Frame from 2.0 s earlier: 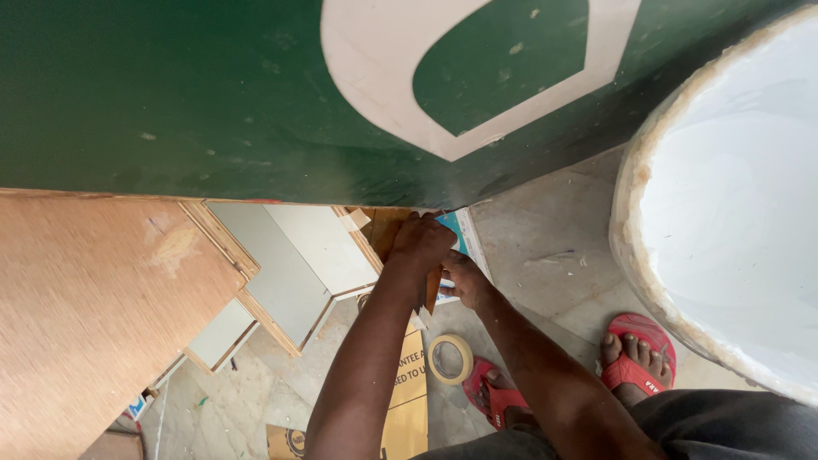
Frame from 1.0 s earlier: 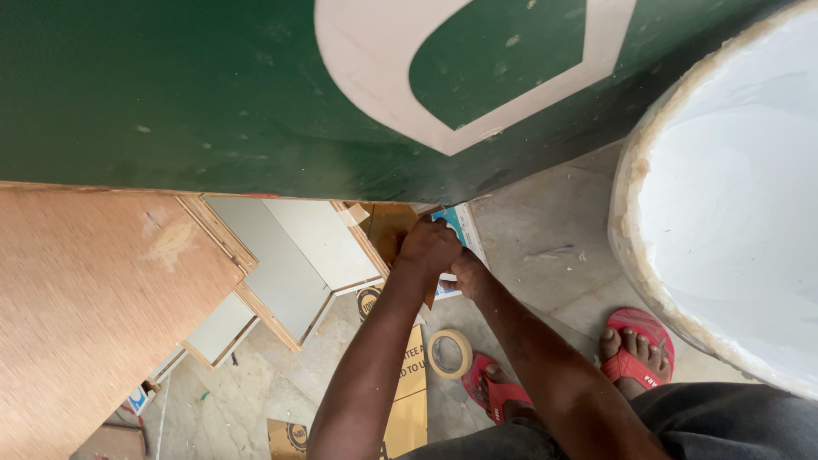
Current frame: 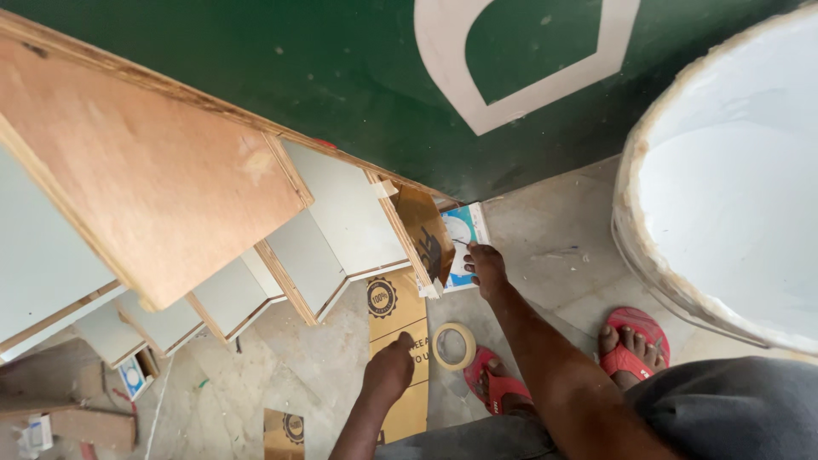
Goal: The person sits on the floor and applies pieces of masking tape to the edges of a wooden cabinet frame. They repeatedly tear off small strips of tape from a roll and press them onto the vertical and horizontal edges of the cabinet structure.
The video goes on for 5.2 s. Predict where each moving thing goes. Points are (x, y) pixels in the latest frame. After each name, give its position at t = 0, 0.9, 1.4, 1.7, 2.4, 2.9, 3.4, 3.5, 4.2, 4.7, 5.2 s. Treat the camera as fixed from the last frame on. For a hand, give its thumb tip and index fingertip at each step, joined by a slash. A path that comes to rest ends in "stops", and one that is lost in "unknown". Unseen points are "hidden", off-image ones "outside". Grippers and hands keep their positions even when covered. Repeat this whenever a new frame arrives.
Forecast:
masking tape roll: (452, 346) (452, 346) (452, 346) (452, 346) (473, 353) (415, 357) (366, 371) (364, 372) (366, 366) (377, 364) (379, 360)
small crumpled masking tape scrap: hidden (428, 335) (431, 333) (484, 306) (503, 291) hidden hidden hidden hidden hidden hidden
left hand: (409, 359)/(408, 347) (425, 335)/(424, 334) (428, 339)/(426, 331) (433, 353)/(431, 351) (473, 365)/(470, 358) (359, 415)/(385, 377) outside/(342, 413) outside/(340, 422) outside/(347, 397) outside/(357, 394) (357, 458)/(362, 389)
right hand: (469, 245)/(466, 247) (433, 332)/(434, 334) (439, 326)/(439, 329) (486, 305)/(484, 302) (501, 293)/(510, 300) (503, 276)/(504, 268) (461, 299)/(450, 281) (452, 300)/(446, 286) (420, 316)/(411, 303) (407, 336)/(406, 321) (391, 347)/(387, 329)

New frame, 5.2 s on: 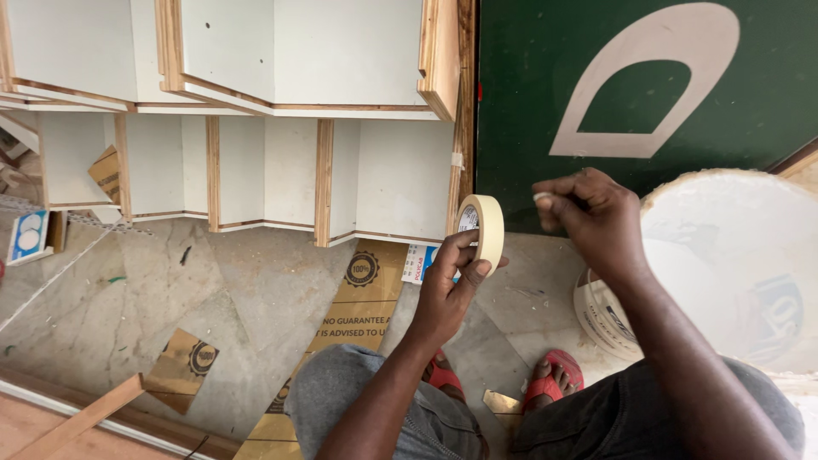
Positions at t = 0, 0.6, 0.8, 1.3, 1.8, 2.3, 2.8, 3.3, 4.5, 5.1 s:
masking tape roll: (479, 235) (479, 236) (479, 234) (464, 233) (462, 233) (460, 232) (458, 231) (457, 228) (464, 240) (475, 250)
right hand: (544, 198)/(543, 189) (545, 197)/(539, 187) (515, 230)/(511, 219) (502, 240)/(507, 230) (502, 243)/(502, 230) (498, 245)/(500, 234) (497, 245)/(501, 235) (498, 245)/(501, 236) (505, 236)/(507, 224) (498, 242)/(502, 239)

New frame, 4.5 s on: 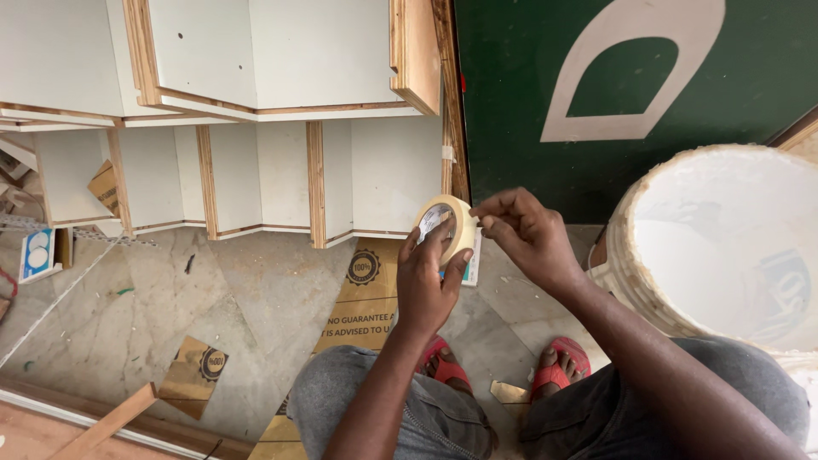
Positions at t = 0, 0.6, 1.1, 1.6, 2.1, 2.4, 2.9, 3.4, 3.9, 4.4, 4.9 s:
masking tape roll: (446, 230) (456, 240) (453, 233) (450, 231) (447, 228) (446, 227) (402, 235) (424, 296) (441, 299) stops
torn masking tape strip: hidden hidden (468, 236) (463, 238) (460, 240) (461, 236) (465, 226) (488, 200) (492, 186) (481, 195) hidden
left hand: (470, 252)/(451, 221) (458, 254)/(459, 223) (446, 240)/(455, 215) (442, 241)/(451, 201) (441, 239)/(453, 209) (439, 237)/(447, 203) (400, 242)/(402, 212) (434, 302)/(436, 291) (489, 187)/(497, 182) (483, 182)/(486, 180) (474, 197)/(472, 198)
right hand: (487, 224)/(488, 212) (481, 231)/(484, 228) (482, 233)/(486, 232) (479, 237)/(483, 236) (479, 237)/(482, 235) (480, 238)/(482, 236) (497, 219)/(506, 221) (490, 204)/(495, 205) (479, 200)/(487, 200) (468, 202)/(473, 198) (465, 198)/(464, 196)

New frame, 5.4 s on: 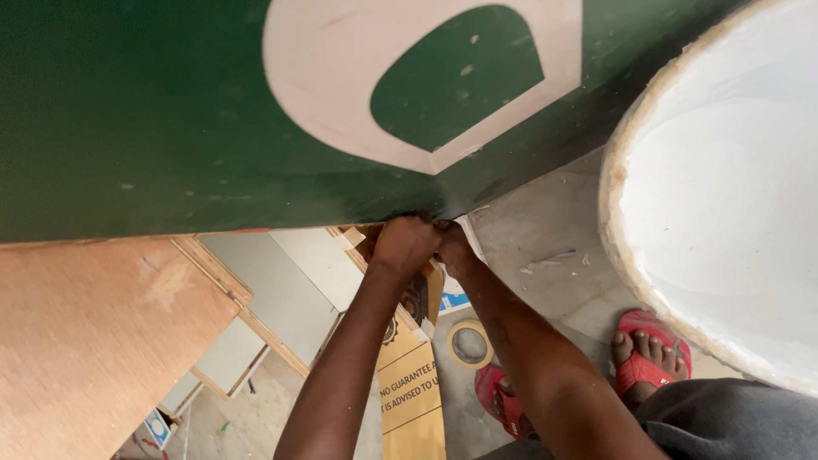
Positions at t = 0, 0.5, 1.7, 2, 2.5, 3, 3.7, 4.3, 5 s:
left hand: (423, 243)/(422, 243) (425, 243)/(424, 243) (422, 244)/(422, 244) (423, 243)/(422, 242) (422, 243)/(423, 243) (398, 262)/(407, 246) (422, 326)/(417, 316) (398, 374)/(395, 367) (391, 369)/(388, 362)
right hand: (423, 227)/(424, 230) (425, 228)/(423, 220) (426, 227)/(419, 229) (422, 230)/(417, 232) (418, 229)/(416, 230) (416, 232)/(414, 236) (404, 235)/(408, 246) (414, 231)/(406, 239) (412, 230)/(411, 243)

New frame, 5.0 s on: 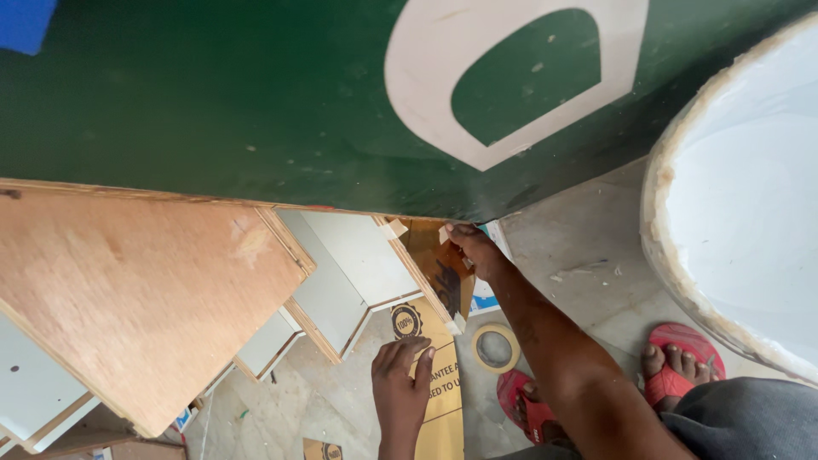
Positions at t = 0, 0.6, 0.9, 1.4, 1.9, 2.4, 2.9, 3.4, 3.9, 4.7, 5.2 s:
masking tape roll: (495, 348) (495, 348) (495, 348) (495, 348) (495, 348) (491, 348) (438, 444) outside outside outside outside
left hand: (430, 351)/(427, 344) (425, 347)/(420, 339) (428, 350)/(422, 340) (423, 356)/(416, 344) (492, 361)/(482, 358) (506, 357)/(500, 359) outside/(437, 454) outside outside outside outside
right hand: (449, 227)/(446, 240) (456, 234)/(447, 226) (462, 244)/(448, 229) (470, 255)/(454, 240) (517, 257)/(519, 257) (524, 310)/(530, 321) (449, 371)/(460, 366) outside outside outside outside

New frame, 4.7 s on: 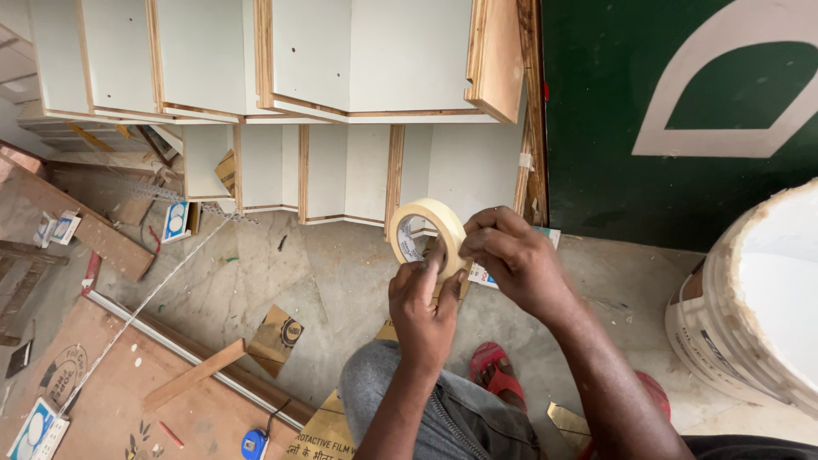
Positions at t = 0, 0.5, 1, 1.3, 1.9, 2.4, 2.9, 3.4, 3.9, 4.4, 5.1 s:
masking tape roll: (427, 238) (424, 238) (421, 241) (419, 238) (418, 240) (426, 246) (445, 268) (441, 262) stops
left hand: (461, 274)/(440, 239) (457, 274)/(437, 238) (455, 273)/(434, 238) (450, 273)/(432, 238) (448, 273)/(433, 235) (441, 268)/(426, 239) (438, 283)/(431, 259) (441, 279)/(437, 257) (437, 274)/(436, 255) (431, 273)/(433, 249) (423, 268)/(426, 230)
right hand: (470, 254)/(467, 245) (468, 252)/(464, 244) (462, 252)/(462, 241) (460, 253)/(460, 245) (461, 250)/(460, 243) (460, 256)/(462, 247) (449, 262)/(461, 259) (455, 262)/(455, 257) (456, 260)/(461, 255) (449, 268)/(454, 263) (450, 267)/(452, 265)

